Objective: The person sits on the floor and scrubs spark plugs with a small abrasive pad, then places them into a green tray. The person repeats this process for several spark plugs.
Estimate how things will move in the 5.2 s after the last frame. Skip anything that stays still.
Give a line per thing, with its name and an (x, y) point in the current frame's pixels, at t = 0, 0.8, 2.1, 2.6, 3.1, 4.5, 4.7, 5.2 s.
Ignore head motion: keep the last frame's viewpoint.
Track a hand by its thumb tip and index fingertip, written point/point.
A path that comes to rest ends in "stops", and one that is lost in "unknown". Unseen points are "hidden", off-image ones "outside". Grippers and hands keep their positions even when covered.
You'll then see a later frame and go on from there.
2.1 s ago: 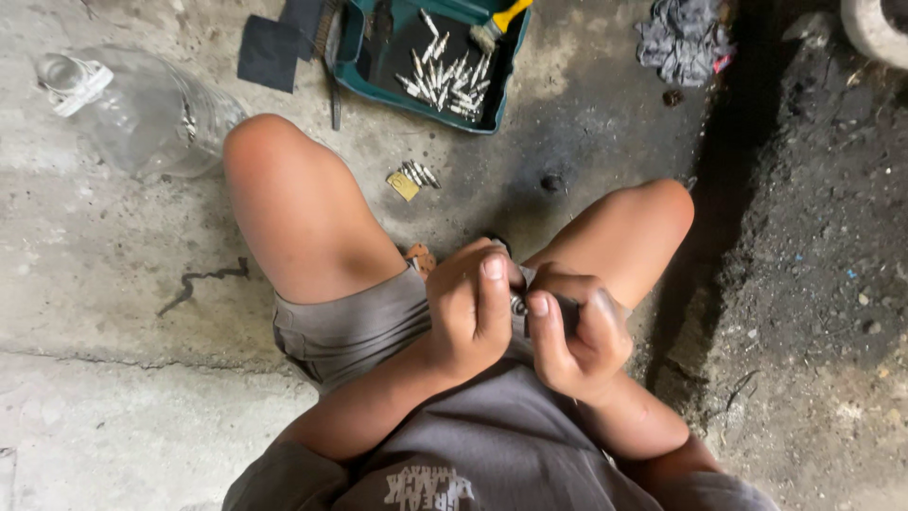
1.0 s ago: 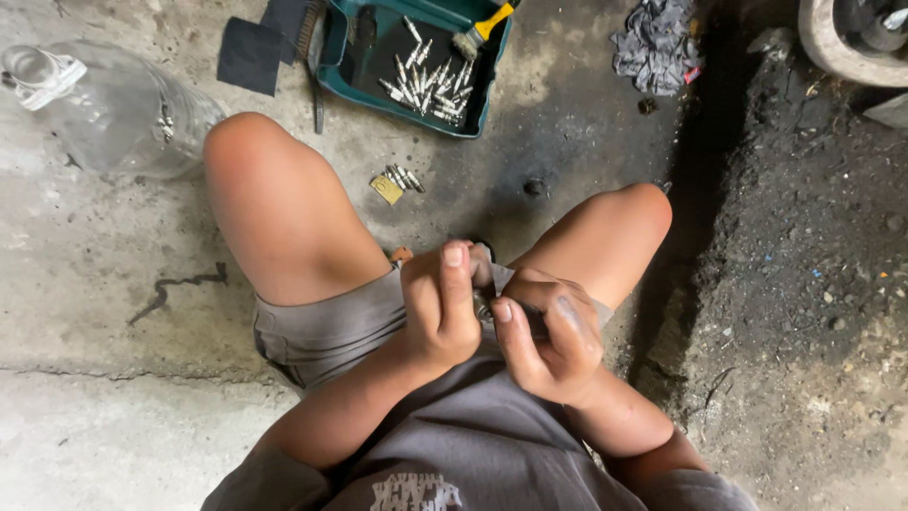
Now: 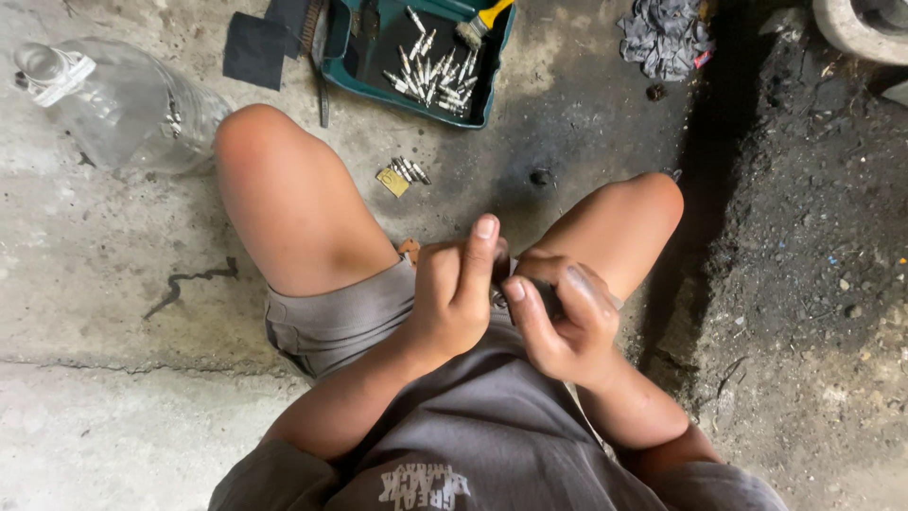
white ceramic spark plug: (498, 297) (491, 285) (502, 271) (498, 267) (500, 268) (458, 256) (458, 263) (475, 265)
dark folded sandpaper piece: (542, 298) (537, 297) (545, 269) (542, 262) (544, 263) (504, 269) (510, 268) (517, 266)
left hand: (491, 230)/(500, 269) (472, 221)/(488, 259) (476, 196)/(492, 243) (473, 190)/(490, 234) (477, 193)/(495, 229) (422, 190)/(467, 238) (430, 196)/(461, 241) (457, 218)/(468, 244)
right hand: (513, 276)/(523, 281) (513, 276)/(519, 275) (518, 249)/(519, 254) (514, 242)/(518, 250) (516, 242)/(521, 248) (495, 276)/(490, 273) (500, 270)/(488, 276) (498, 260)/(497, 263)

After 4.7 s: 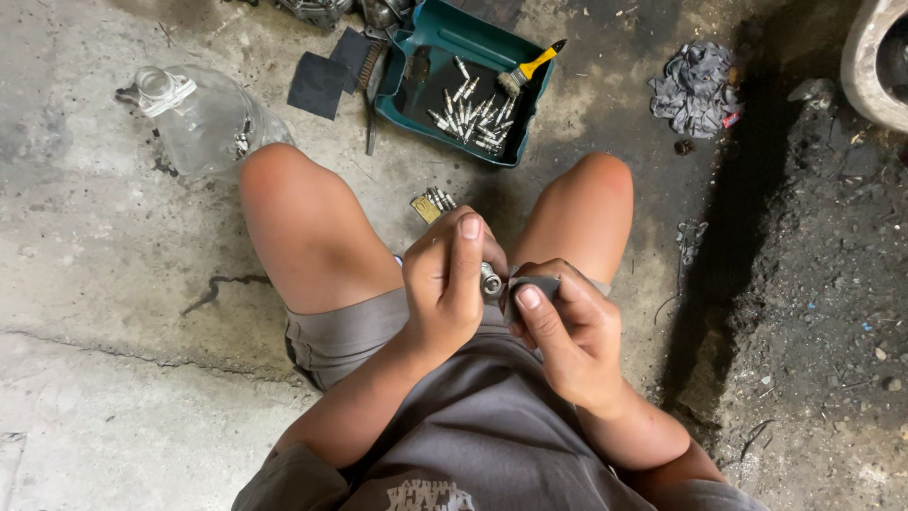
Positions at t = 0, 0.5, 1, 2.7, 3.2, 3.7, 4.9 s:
white ceramic spark plug: (490, 281) (505, 285) (504, 281) hidden hidden hidden outside
dark folded sandpaper piece: (535, 292) (541, 290) (544, 286) (538, 232) (473, 59) (500, 72) hidden
left hand: (472, 219)/(493, 263) (492, 241)/(499, 266) (488, 251)/(501, 261) unknown
right hand: (526, 293)/(514, 299) (525, 283)/(523, 287) (527, 274)/(524, 278) (534, 239)/(541, 249) (464, 61)/(475, 88) (491, 72)/(497, 99) outside

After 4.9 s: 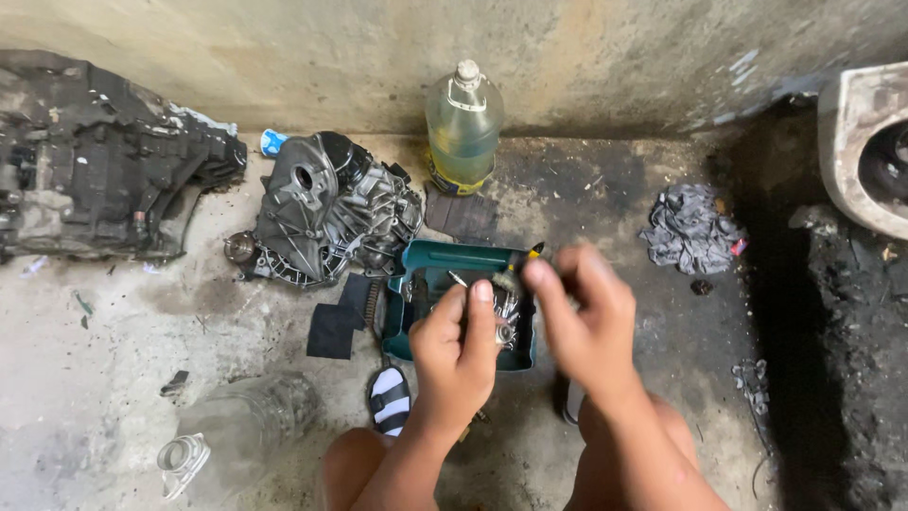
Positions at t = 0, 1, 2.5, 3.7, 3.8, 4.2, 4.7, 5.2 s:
white ceramic spark plug: (502, 332) (495, 334) (497, 349) stops
dark folded sandpaper piece: hidden (554, 302) (573, 317) (555, 297) (583, 304) (542, 351) (543, 361) (515, 310)
left hand: (487, 290)/(494, 320) (474, 291)/(485, 322) (521, 305)/(508, 338) (526, 316)/(504, 353) (525, 314)/(504, 352) (523, 312)/(502, 352) (497, 314)/(477, 354) (478, 312)/(524, 320)
right hand: (535, 269)/(552, 282) (564, 294)/(573, 298) (551, 310)/(565, 316) (570, 273)/(573, 309) (596, 273)/(587, 317) (560, 313)/(562, 330) (551, 304)/(540, 348) (532, 296)/(524, 300)

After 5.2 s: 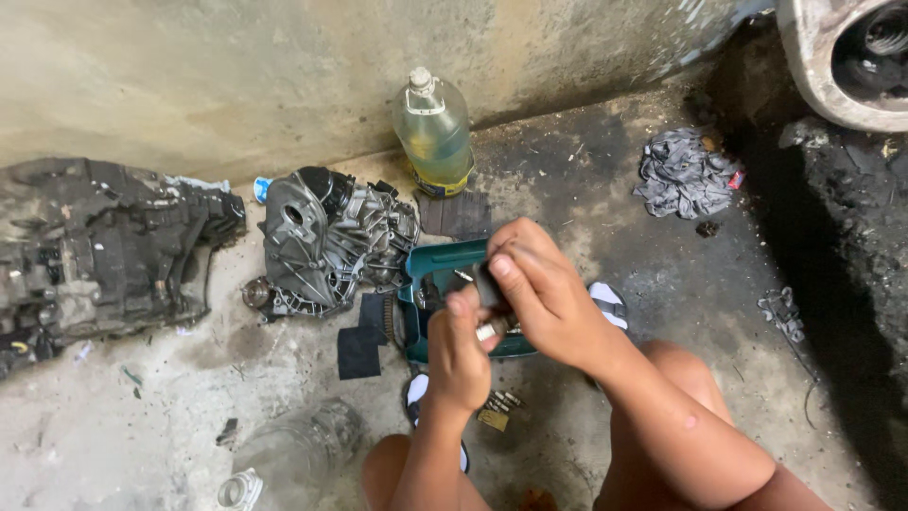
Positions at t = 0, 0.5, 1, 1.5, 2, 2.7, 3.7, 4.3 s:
white ceramic spark plug: (491, 329) (466, 295) (475, 281) (485, 281) (510, 271) (520, 270) (510, 300) (516, 299)
dark folded sandpaper piece: (488, 285) (432, 272) (440, 274) (437, 271) (457, 268) (465, 272) (458, 279) (458, 284)
left hand: (458, 295)/(507, 294) (419, 286)/(453, 275) (446, 284)/(446, 256) (437, 288)/(433, 255) (462, 292)/(458, 253) (471, 300)/(455, 247) (457, 299)/(458, 258) (453, 301)/(457, 263)
right hand: (499, 268)/(497, 274) (458, 309)/(444, 264) (475, 299)/(465, 262) (473, 296)/(480, 255) (491, 280)/(491, 251) (502, 292)/(499, 253) (487, 307)/(490, 271) (494, 302)/(498, 269)

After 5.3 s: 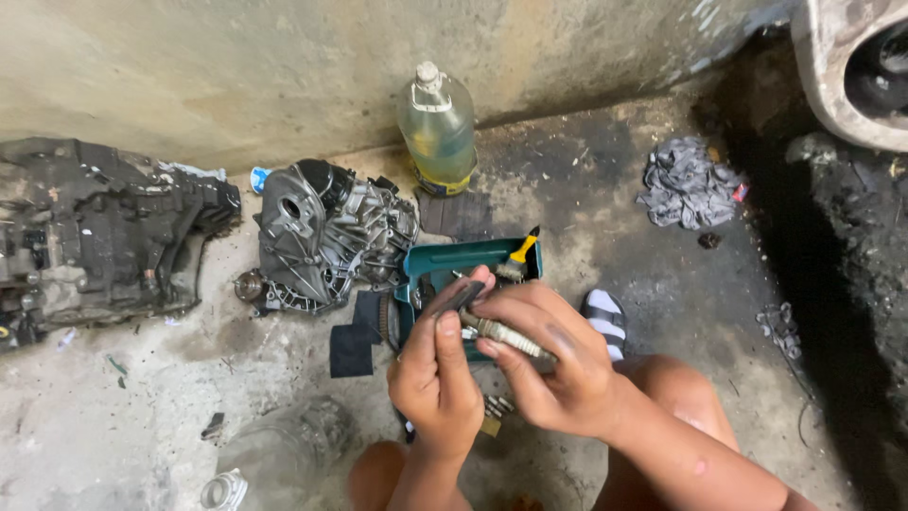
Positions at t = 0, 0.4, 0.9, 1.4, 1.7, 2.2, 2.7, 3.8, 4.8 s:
white ceramic spark plug: (506, 336) (573, 257) (560, 273) (495, 293) (465, 303) (494, 308) (497, 317) (511, 312) (525, 314)
dark folded sandpaper piece: (457, 299) (466, 295) (465, 283) (465, 262) (469, 272) (549, 259) (544, 294) (552, 296) (565, 296)
left hand: (447, 314)/(467, 283) (457, 307)/(470, 273) (458, 302)/(470, 264) (445, 284)/(473, 263) (441, 276)/(463, 289) (481, 309)/(506, 304) (510, 325)/(503, 301) (507, 328)/(506, 315) (526, 332)/(521, 317)
right hand: (488, 334)/(491, 298) (548, 263)/(553, 233) (591, 271)/(545, 264) (488, 308)/(499, 274) (497, 297)/(492, 276) (559, 237)/(536, 244) (533, 292)/(532, 299) (540, 287)/(539, 298) (551, 287)/(549, 296)

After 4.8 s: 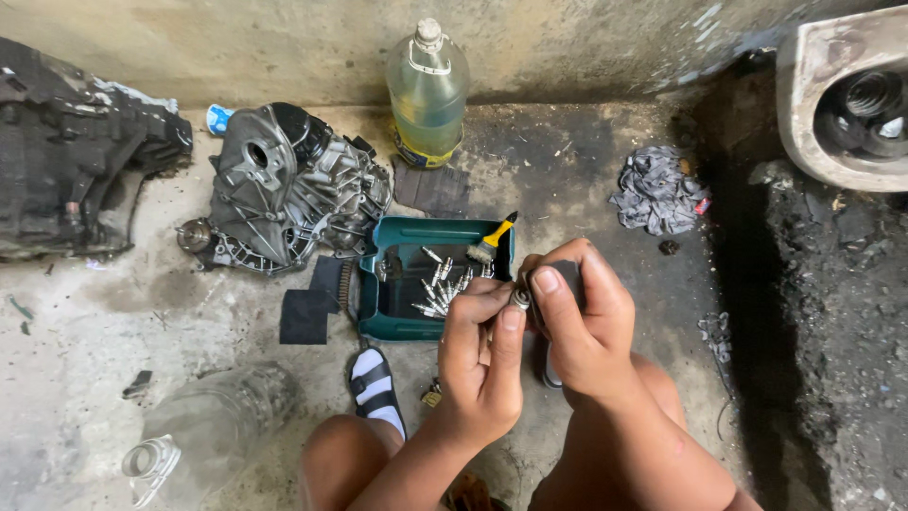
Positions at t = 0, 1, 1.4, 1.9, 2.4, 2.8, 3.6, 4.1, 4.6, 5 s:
white ceramic spark plug: (518, 301) (513, 297) (516, 297) (515, 293) hidden hidden hidden hidden hidden (493, 327)
dark folded sandpaper piece: (559, 287) (557, 287) (556, 280) (549, 275) (527, 281) (499, 290) (503, 303) (500, 318) (511, 314) (542, 275)
left hand: (516, 319)/(513, 303) (511, 316)/(511, 302) (517, 313)/(515, 305) (514, 303)/(509, 295) (505, 305)/(501, 302) (474, 293)/(478, 290) (449, 290)/(457, 319) (447, 293)/(462, 315) (456, 299)/(470, 322) (460, 300)/(477, 325)
right hand: (546, 276)/(542, 285) (534, 286)/(538, 293) (547, 273)/(545, 281) (542, 266)/(539, 282) (521, 266)/(519, 287) (500, 271)/(498, 294) (493, 281)/(503, 299) (498, 294)/(502, 308) (508, 287)/(516, 306) (535, 262)/(533, 291)

